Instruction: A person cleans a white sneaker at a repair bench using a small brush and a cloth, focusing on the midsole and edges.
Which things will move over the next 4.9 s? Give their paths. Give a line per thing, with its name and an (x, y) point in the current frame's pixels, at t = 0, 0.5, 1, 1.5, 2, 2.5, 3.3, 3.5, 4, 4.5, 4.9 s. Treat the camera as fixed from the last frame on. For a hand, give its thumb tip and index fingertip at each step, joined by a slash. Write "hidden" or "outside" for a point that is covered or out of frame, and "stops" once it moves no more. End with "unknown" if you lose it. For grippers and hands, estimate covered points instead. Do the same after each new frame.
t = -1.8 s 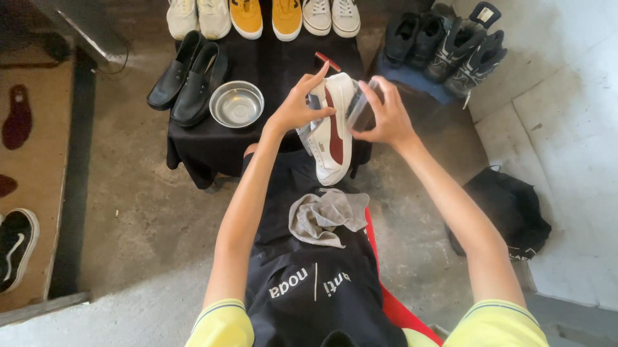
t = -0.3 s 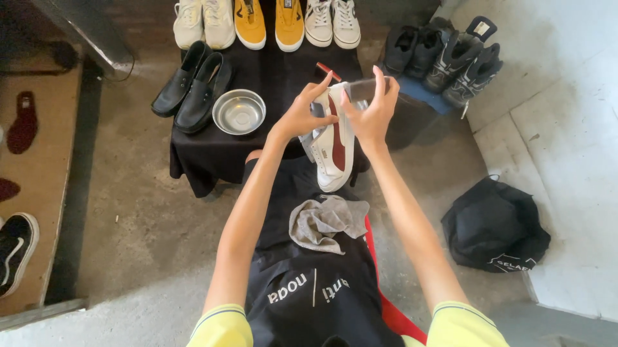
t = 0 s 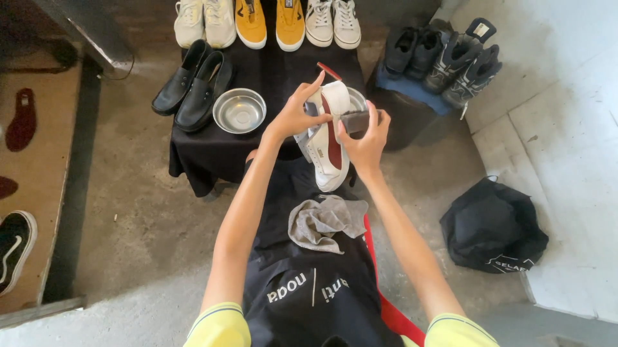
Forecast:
dark brown scrubbing brush: (357, 121) (354, 127) (358, 104) (355, 158) (351, 169) (355, 131) (349, 173) (354, 142) (351, 167) (350, 114) (358, 106)
left hand: (332, 119)/(323, 73) (332, 119)/(321, 72) (334, 117)/(324, 73) (324, 115)/(313, 70) (318, 112)/(307, 69) (329, 113)/(320, 68) (323, 112)/(315, 67) (330, 112)/(323, 68) (326, 115)/(313, 70) (329, 121)/(320, 73) (337, 126)/(330, 76)
right hand: (336, 123)/(366, 101) (332, 130)/(363, 107) (335, 106)/(370, 83) (337, 162)/(360, 138) (335, 176)/(354, 149) (336, 137)/(363, 112) (335, 187)/(347, 160) (338, 151)/(357, 126) (333, 176)/(350, 149) (329, 127)/(349, 97) (335, 117)/(357, 83)

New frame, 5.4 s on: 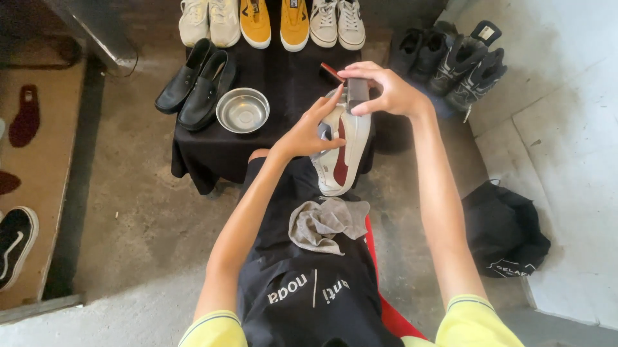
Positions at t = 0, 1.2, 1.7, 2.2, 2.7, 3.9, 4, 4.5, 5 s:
white sneaker with maroon stripe: (341, 147) (324, 139) (296, 137) (300, 136) (318, 135) (324, 139) (325, 136) (332, 142) (332, 138)
dark brown scrubbing brush: (357, 93) (353, 132) (326, 112) hidden hidden hidden hidden hidden hidden
grey cloth: (326, 225) (326, 225) (326, 225) (326, 225) (328, 225) (325, 138) (329, 147) (338, 140) (347, 154)
left hand: (346, 140)/(343, 85) (324, 127)/(312, 77) (287, 129)/(266, 88) (294, 132)/(273, 88) (314, 124)/(295, 79) (325, 134)/(313, 82) (325, 129)/(314, 79) (336, 132)/(331, 82) (337, 128)/(324, 79)
right hand: (354, 112)/(339, 76) (343, 161)/(345, 119) (316, 131)/(319, 94) (309, 131)/(313, 105) (308, 230)/(301, 206) (337, 125)/(348, 123) (336, 131)/(348, 128) (348, 126)/(357, 114) (361, 136)/(362, 135)

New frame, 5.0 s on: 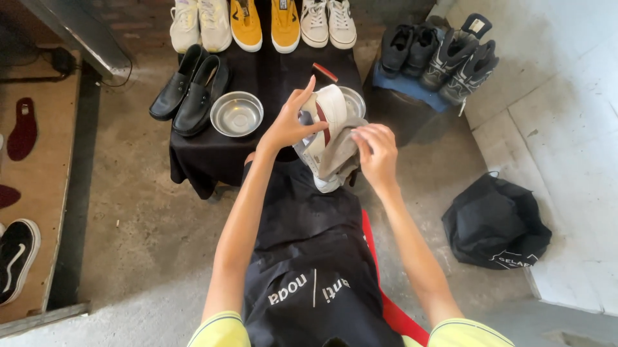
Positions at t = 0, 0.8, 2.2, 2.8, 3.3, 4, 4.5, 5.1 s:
grey cloth: (340, 152) (340, 135) (348, 147) (347, 150) (347, 146) (347, 158) (339, 147) (333, 148)
left hand: (328, 127)/(313, 78) (327, 131)/(320, 82) (325, 141)/(317, 89) (328, 138)/(320, 87) (328, 138)/(320, 87) (323, 131)/(316, 81) (333, 113)/(323, 80) (330, 115)/(320, 73)
right hand: (352, 134)/(353, 132) (343, 101)/(344, 102) (343, 123)/(341, 107) (339, 119)/(343, 109) (338, 109)/(344, 109) (338, 136)/(350, 132) (334, 115)/(344, 117) (331, 112)/(339, 114)

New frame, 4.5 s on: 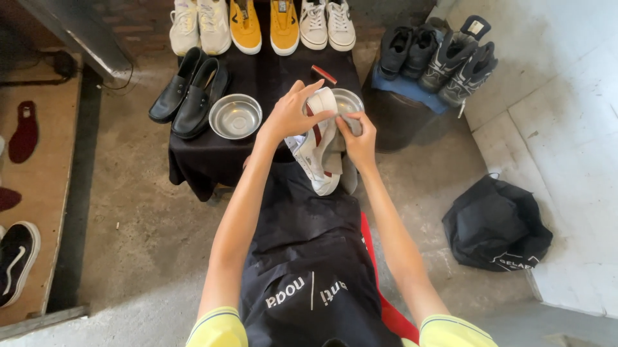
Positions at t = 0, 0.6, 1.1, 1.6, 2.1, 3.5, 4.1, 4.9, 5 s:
grey cloth: (338, 149) (333, 150) (329, 154) (329, 160) (325, 159) (325, 157) (327, 147) (321, 154) (325, 163)
left hand: (332, 115)/(322, 83) (330, 118)/(319, 76) (328, 116)/(321, 70) (324, 115)/(319, 71) (317, 114)/(311, 68) (322, 116)/(315, 70) (330, 116)/(319, 73) (319, 114)/(311, 68) (317, 114)/(309, 67)
right hand: (333, 117)/(343, 119) (330, 114)/(338, 116) (335, 124)/(342, 127) (336, 139)/(343, 146) (331, 134)/(337, 138) (330, 135)/(338, 137) (330, 111)/(343, 117) (326, 129)/(340, 136) (329, 141)/(340, 150)

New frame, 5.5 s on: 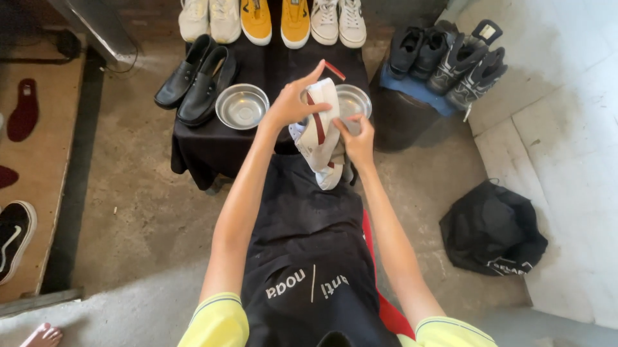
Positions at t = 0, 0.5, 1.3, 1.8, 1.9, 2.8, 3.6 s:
left hand: (329, 108)/(323, 60) (331, 105)/(326, 59) (326, 105)/(319, 58) (329, 106)/(324, 59) (332, 105)/(325, 58) (338, 107)/(335, 60) (344, 103)/(344, 63)
right hand: (335, 119)/(347, 124) (337, 104)/(350, 114) (334, 123)/(349, 132) (342, 123)/(354, 133) (341, 115)/(353, 126) (345, 118)/(357, 125) (342, 110)/(354, 113)

